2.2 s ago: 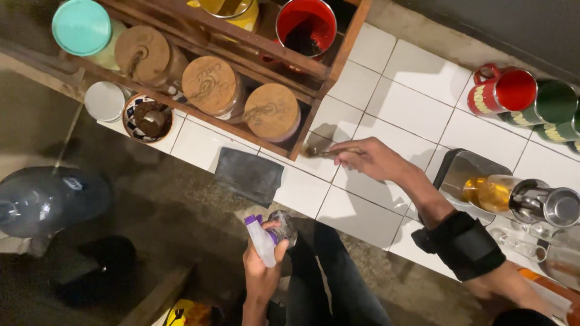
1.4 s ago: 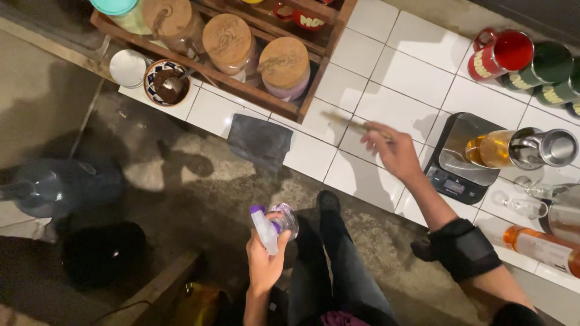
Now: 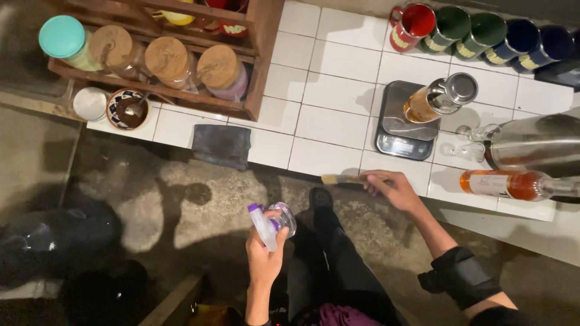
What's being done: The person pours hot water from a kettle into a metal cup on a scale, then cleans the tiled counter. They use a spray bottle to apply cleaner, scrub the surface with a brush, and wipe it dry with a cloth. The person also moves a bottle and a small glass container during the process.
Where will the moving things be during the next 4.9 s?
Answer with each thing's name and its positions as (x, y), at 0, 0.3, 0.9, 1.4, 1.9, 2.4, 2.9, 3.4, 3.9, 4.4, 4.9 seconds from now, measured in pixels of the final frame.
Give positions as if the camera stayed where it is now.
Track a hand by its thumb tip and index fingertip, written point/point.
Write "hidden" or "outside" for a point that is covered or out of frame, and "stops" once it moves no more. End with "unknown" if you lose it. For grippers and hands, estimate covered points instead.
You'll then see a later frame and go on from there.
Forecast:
clear spray bottle with purple nozzle: (272, 224) (292, 214) (379, 183) (415, 164) (377, 183) (380, 220) (340, 194) (248, 140) (221, 131) (225, 134) (225, 134)
small wooden-handled brush: (350, 180) (383, 170) (390, 173) stops
dark gray folded cloth: (221, 146) (221, 146) (221, 146) (221, 146) (221, 146) (223, 139) (225, 145) (201, 180) (209, 193) (263, 196) (348, 124)
left hand: (285, 226)/(276, 214) (306, 220)/(298, 207) (383, 199)/(376, 176) (371, 189)/(356, 157) (304, 177)/(296, 162) (228, 152)/(208, 141) (214, 151)/(206, 151) (189, 184)/(174, 174) (202, 198)/(194, 192) (252, 191)/(250, 178) (300, 146)/(293, 133)
right hand: (367, 182)/(359, 179) (406, 173)/(402, 175) (380, 217)/(387, 153) (406, 152)/(402, 148) (363, 170)/(365, 178) (365, 207)/(370, 217) (323, 191)/(323, 176) (225, 149)/(231, 135) (204, 141)/(210, 122) (271, 178)/(275, 150) (335, 140)/(349, 132)

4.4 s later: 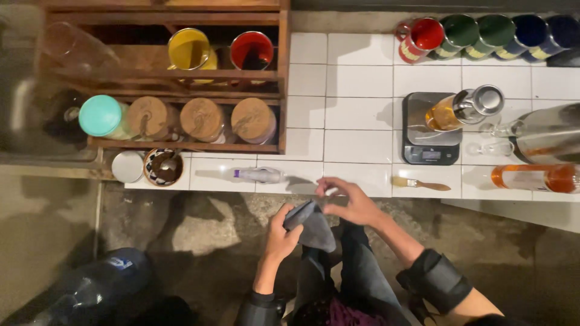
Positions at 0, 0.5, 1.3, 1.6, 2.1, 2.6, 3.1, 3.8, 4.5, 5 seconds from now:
dark gray folded cloth: (311, 225) (385, 144) (374, 88) (367, 62) (350, 106) (347, 68) (308, 69) (372, 99) (333, 52) (318, 113)
left hand: (300, 223)/(295, 210) (339, 172)/(328, 159) (335, 159)/(319, 142) (335, 154)/(318, 139) (331, 159)/(318, 142) (330, 156)/(317, 138) (326, 157)/(314, 142) (326, 164)/(315, 149) (325, 162)/(313, 146) (324, 167)/(316, 152)
right hand: (323, 211)/(318, 182) (377, 164)/(386, 151) (349, 98)/(376, 78) (347, 71)/(370, 48) (341, 128)/(345, 101) (331, 83)/(344, 58) (307, 92)/(302, 64) (352, 111)/(367, 86) (316, 70)/(325, 41) (318, 137)/(308, 115)

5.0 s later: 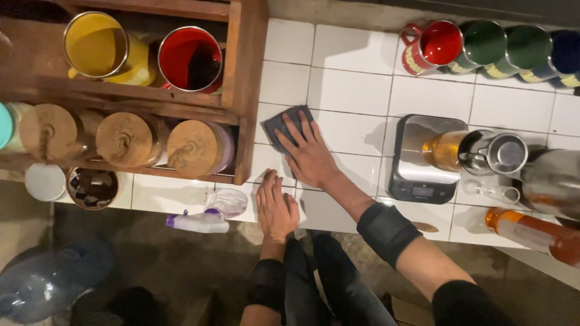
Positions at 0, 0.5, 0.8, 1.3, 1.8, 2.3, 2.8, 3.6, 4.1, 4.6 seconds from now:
dark gray folded cloth: (289, 129) (346, 158) (341, 173) (282, 164) (317, 204) (363, 208) (301, 186) (301, 204) (309, 100) (299, 41)
left hand: (290, 196)/(281, 177) (286, 199)/(278, 181) (288, 208)/(284, 197) (229, 246)/(203, 246) (237, 214)/(213, 202) (236, 214)/(216, 202) (230, 213)/(210, 201) (227, 215)/(211, 204) (245, 211)/(206, 193) (247, 205)/(196, 190)
right hand: (286, 158)/(277, 131) (335, 179)/(337, 149) (315, 183)/(337, 159) (272, 187)/(274, 159) (308, 230)/(309, 201) (354, 224)/(360, 201) (284, 200)/(295, 174) (291, 227)/(295, 199) (286, 113)/(305, 88) (276, 60)/(286, 27)

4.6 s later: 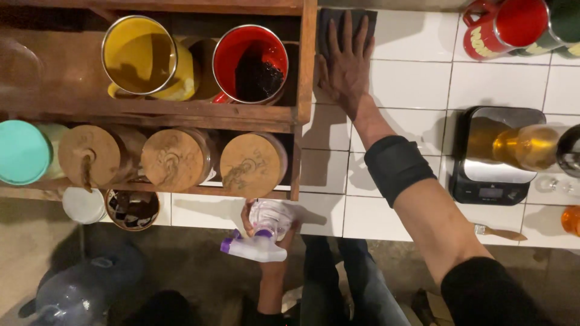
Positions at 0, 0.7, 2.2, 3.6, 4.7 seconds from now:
dark gray folded cloth: (347, 36) (326, 145) (421, 33) (432, 107) (346, 205)
left hand: (294, 217)/(241, 203) (307, 240)/(261, 242) (349, 186)/(343, 177) (341, 201)/(342, 193) (339, 252)/(341, 258)
right hand: (321, 58)/(334, 21) (312, 174)/(312, 142) (387, 44)/(424, 19) (414, 126)/(430, 97) (335, 233)/(333, 202)

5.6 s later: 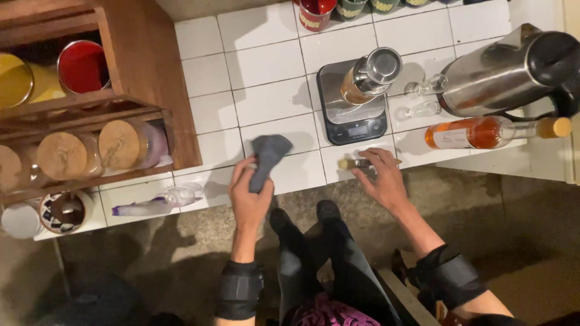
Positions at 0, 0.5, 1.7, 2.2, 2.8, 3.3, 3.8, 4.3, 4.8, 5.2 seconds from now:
small wooden-handled brush: (364, 163) (364, 162) (343, 165) (345, 160) stops
dark gray folded cloth: (267, 158) (280, 156) (337, 168) (331, 157) stops
small clear glass flask: (418, 110) (418, 110) (418, 110) (418, 110) (413, 111) (341, 145) (253, 158) (202, 158) (198, 158) (196, 157)
left hand: (267, 179)/(262, 174) (299, 176)/(292, 148) (316, 157)/(311, 154) (321, 156)/(316, 172) (330, 160)/(326, 169) (334, 170)/(315, 149) (254, 181)/(241, 168) (204, 175)/(182, 166) (205, 178)/(179, 169) (205, 180)/(179, 168)
right hand: (355, 170)/(361, 153) (368, 171)/(374, 163) (358, 171)/(354, 161) (386, 141)/(389, 144) (410, 112)/(416, 104) (343, 155)/(352, 137) (248, 183)/(237, 148) (185, 170)/(176, 148) (188, 168)/(177, 148) (181, 167)/(172, 149)

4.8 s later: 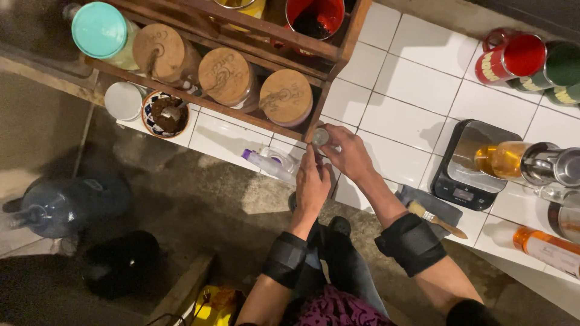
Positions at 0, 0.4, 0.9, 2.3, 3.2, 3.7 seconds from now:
small clear stemmed glass: (553, 193) hidden hidden (548, 198) (358, 93) (346, 69)
left hand: (327, 165)/(310, 143) (327, 167)/(312, 143) (329, 170)/(315, 145) (461, 218)/(448, 221) (348, 166)/(340, 176) (338, 162)/(333, 171)
right hand: (322, 148)/(325, 126) (320, 145)/(324, 125) (326, 148)/(337, 119) (558, 203)/(552, 209) (365, 106)/(370, 101) (344, 84)/(345, 73)

